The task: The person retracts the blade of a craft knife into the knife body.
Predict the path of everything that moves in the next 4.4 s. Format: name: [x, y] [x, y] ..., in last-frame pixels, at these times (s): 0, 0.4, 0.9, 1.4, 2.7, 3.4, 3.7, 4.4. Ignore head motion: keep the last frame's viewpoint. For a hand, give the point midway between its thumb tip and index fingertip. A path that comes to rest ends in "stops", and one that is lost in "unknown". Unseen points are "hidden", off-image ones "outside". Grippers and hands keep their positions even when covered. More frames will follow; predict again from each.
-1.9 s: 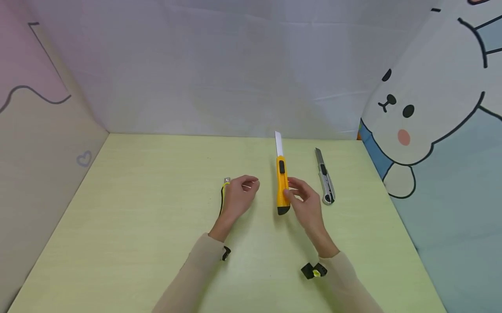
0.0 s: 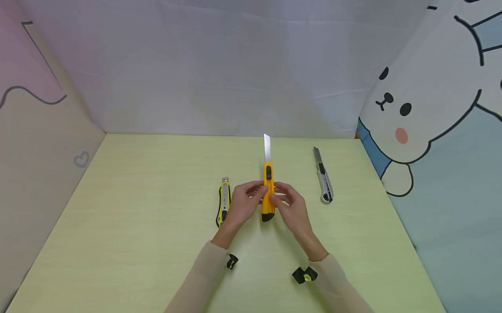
right hand: [270, 189] [272, 184] [272, 179] [272, 176] [271, 173] stops

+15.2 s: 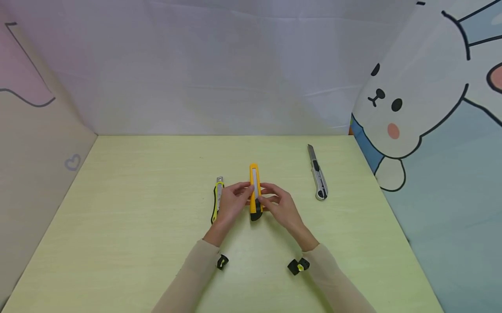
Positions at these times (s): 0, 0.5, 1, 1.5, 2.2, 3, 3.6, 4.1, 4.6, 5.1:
orange craft knife: [255, 191] [254, 196] [252, 199] stops
left hand: [253, 185] [252, 189] [250, 194] stops
right hand: [257, 191] [256, 195] [254, 200] [253, 201] [253, 202] [261, 194] [272, 188] [285, 182] [297, 178] [306, 176]

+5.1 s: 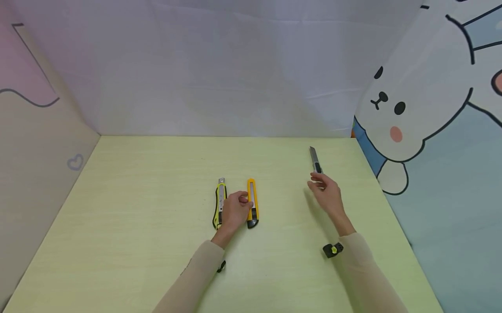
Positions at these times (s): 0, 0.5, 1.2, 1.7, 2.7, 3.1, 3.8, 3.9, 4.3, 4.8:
left hand: [250, 199] [250, 199] [250, 200] [250, 199] [250, 199] [250, 198] [249, 195] [249, 194] [249, 191] [254, 188]
right hand: [309, 178] [318, 179] [326, 181] [324, 184] stops

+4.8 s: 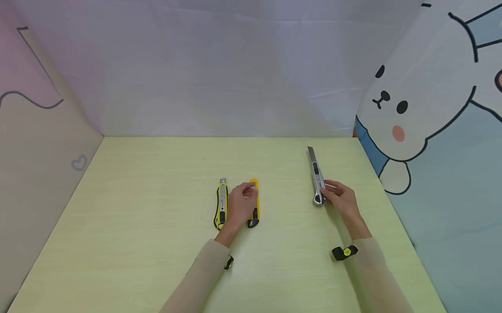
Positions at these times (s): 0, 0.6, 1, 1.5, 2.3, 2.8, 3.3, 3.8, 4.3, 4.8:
silver craft knife: [317, 179] [314, 177] [311, 177] [304, 178] [298, 180] [290, 183] [286, 185] [284, 187] stops
left hand: [255, 188] [262, 186] [267, 186] [272, 187] [278, 187] [282, 186] [282, 188] [282, 190] [281, 192] [283, 194]
right hand: [322, 185] [319, 184] [315, 186] [309, 187] [301, 190] [295, 193] [290, 195] [288, 197] [288, 194] [288, 188]

